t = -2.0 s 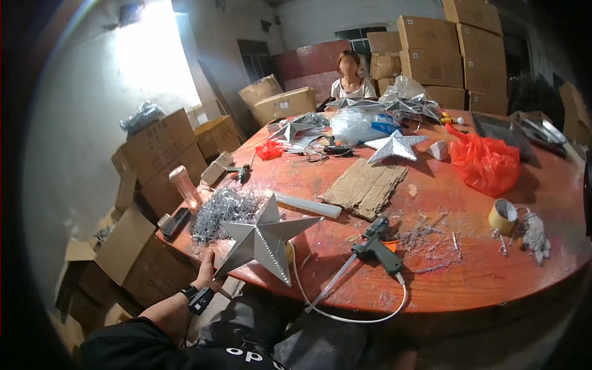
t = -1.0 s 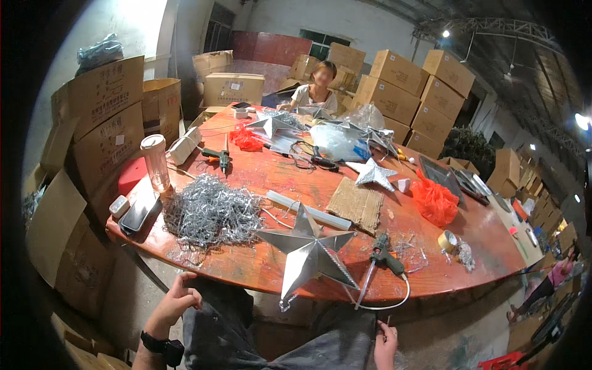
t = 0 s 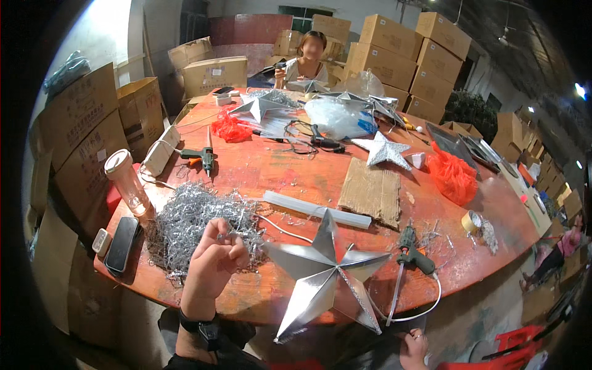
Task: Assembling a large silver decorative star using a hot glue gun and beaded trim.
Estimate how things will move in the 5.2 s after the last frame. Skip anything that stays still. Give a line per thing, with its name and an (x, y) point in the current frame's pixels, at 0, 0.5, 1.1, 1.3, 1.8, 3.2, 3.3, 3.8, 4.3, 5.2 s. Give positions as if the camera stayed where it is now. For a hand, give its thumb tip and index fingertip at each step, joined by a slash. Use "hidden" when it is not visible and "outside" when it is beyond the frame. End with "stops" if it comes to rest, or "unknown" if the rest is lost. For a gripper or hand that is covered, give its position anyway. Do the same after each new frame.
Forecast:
dark green glue gun with white cord: (412, 252) (412, 252) (412, 252) (412, 252) (412, 252) (412, 252) (412, 252) (415, 247) (539, 251) (510, 286)
small scissors: hidden hidden (462, 335) (458, 331) (479, 285) hidden hidden hidden hidden hidden
left hand: (230, 250)/(224, 230) (246, 284)/(225, 243) (315, 330)/(306, 315) (311, 327)/(304, 313) (261, 296)/(261, 290) (267, 285)/(267, 274) (254, 281)/(254, 274) (240, 269)/(240, 262) (240, 269)/(241, 262) (241, 273)/(243, 267)
right hand: (405, 341)/(403, 334) (414, 332)/(412, 332) (465, 343)/(466, 333) (472, 347)/(463, 335) (487, 281)/(476, 276) (431, 264)/(432, 251) (424, 268)/(428, 248) (424, 262)/(430, 243) (527, 253)/(510, 249) (496, 291)/(498, 246)

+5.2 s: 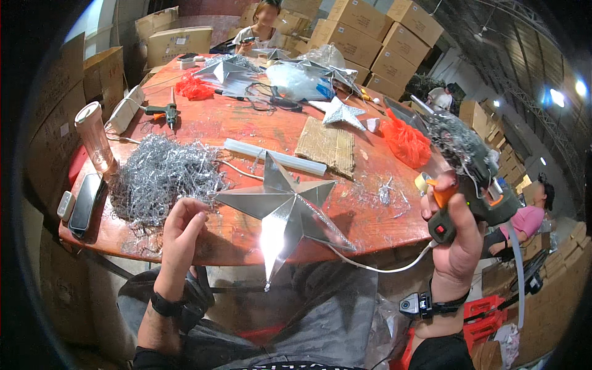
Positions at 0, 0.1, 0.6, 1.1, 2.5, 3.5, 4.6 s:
dark green glue gun with white cord: (467, 176) (450, 175) (363, 198) (321, 221) (270, 222) (383, 198) (494, 186)
left hand: (202, 215)/(204, 209) (202, 215)/(205, 209) (203, 217)/(206, 210) (209, 232)/(209, 223) (247, 240)/(250, 243) (243, 306)/(240, 295) (318, 327)/(309, 326)
right hand: (456, 202)/(451, 169) (438, 202)/(436, 169) (378, 226)/(378, 199) (338, 282)/(355, 226) (308, 299)/(327, 219) (442, 240)/(364, 213) (516, 211)/(481, 183)

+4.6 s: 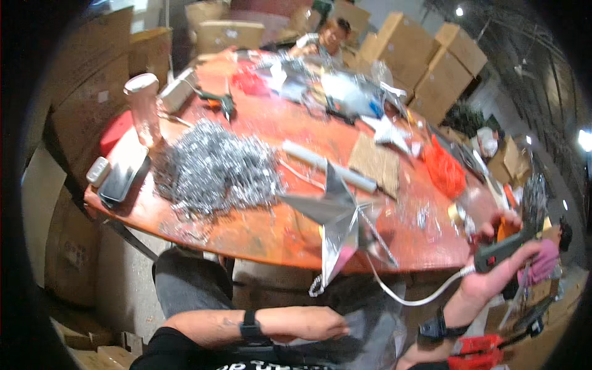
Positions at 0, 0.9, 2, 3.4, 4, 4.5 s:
dark green glue gun with white cord: (525, 222) (428, 232) (398, 239) (390, 292) (383, 305) (430, 254)
left hand: (342, 334)/(332, 332) (294, 346)/(308, 342) (266, 226)/(267, 220) (268, 227)/(269, 219) (270, 227)/(268, 220) (287, 269)/(290, 261)
right hand: (538, 246)/(513, 218) (439, 257)/(426, 228) (404, 270)/(404, 247) (394, 317)/(396, 289) (390, 339)/(393, 299) (428, 276)/(430, 255)

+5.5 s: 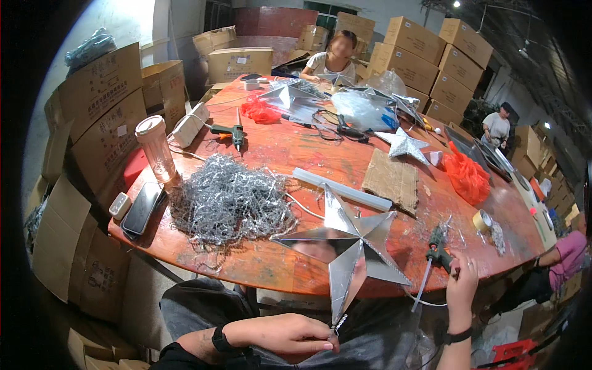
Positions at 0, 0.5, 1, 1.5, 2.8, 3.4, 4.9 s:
large silver star: (355, 245) (355, 245) (355, 245) (355, 245) (357, 247) (358, 245) (364, 261)
small scissors: hidden hidden outside outside outside hidden (388, 225)
silver beaded trim strand: (339, 326) (335, 335) (337, 333) (338, 335) (368, 352) (360, 358) (359, 288)
left hand: (329, 349)/(336, 349) (326, 369)/(329, 366) outside/(305, 369) (286, 345)/(287, 338) (327, 258)/(346, 214) (332, 254)/(359, 218) (356, 252)/(356, 225)
right hand: (452, 273)/(451, 256) (371, 344)/(375, 331) (350, 352)/(327, 347) (346, 358)/(331, 352) outside outside (368, 235)/(364, 228)

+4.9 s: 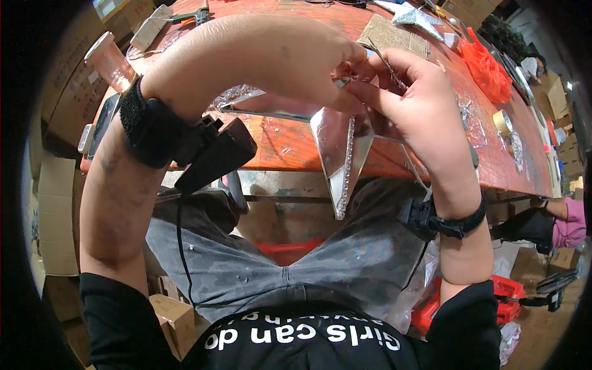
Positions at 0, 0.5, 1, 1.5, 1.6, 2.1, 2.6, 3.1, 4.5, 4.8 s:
large silver star: (353, 118) (350, 114) (352, 105) (346, 107) (348, 106) (351, 95) (359, 118) (344, 100) stops
small scissors: (388, 69) (377, 66) (412, 63) (382, 102) (387, 97) (451, 158) (483, 202) (395, 234) hidden hidden
silver beaded trim strand: (348, 162) (343, 163) (344, 163) (344, 162) (345, 162) (346, 153) (365, 167) (369, 148) stops
left hand: (341, 106)/(342, 73) (345, 111)/(338, 84) (340, 111)/(343, 71) (336, 108)/(335, 75) (340, 111)/(337, 77) (343, 104)/(343, 72) (379, 107)/(339, 94) (213, 87)/(224, 64) (196, 208)/(190, 206) (190, 209)/(187, 209)
right hand: (358, 80)/(352, 73) (375, 75)/(360, 64) (382, 68)/(387, 55) (374, 102)/(364, 82) (379, 100)/(369, 79) (425, 77)/(411, 52) (461, 190)/(466, 192) (396, 240)/(391, 227) (396, 214)/(397, 207) (392, 217)/(389, 209)

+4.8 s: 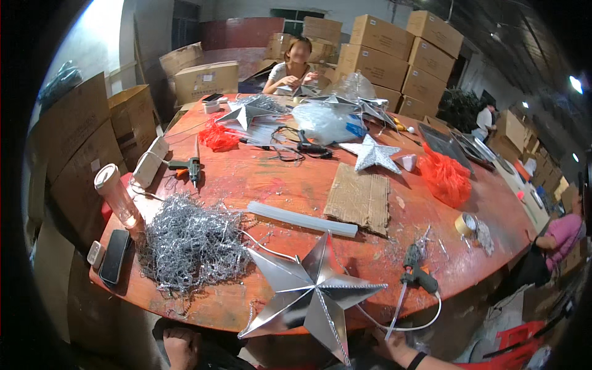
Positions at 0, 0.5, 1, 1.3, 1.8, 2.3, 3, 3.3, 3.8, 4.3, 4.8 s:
small scissors: hidden hidden hidden hidden hidden hidden hidden (514, 349) (532, 355) (511, 347) (493, 325)
left hand: (197, 338)/(194, 338) (181, 335)/(178, 340) (219, 353)/(213, 343) outside/(232, 354) (228, 343)/(237, 346) (224, 361)/outside outside/(263, 369) outside/(261, 368) outside/(258, 368) stops
right hand: (375, 339)/(372, 333) (358, 338)/(356, 329) (356, 342)/(358, 334) (350, 339)/(352, 328) (346, 335)/(339, 321) (358, 333)/(356, 324) (441, 325)/(447, 324) (510, 330)/(516, 333) (537, 339)/(540, 334) (512, 334)/(510, 329) (492, 313)/(495, 306)

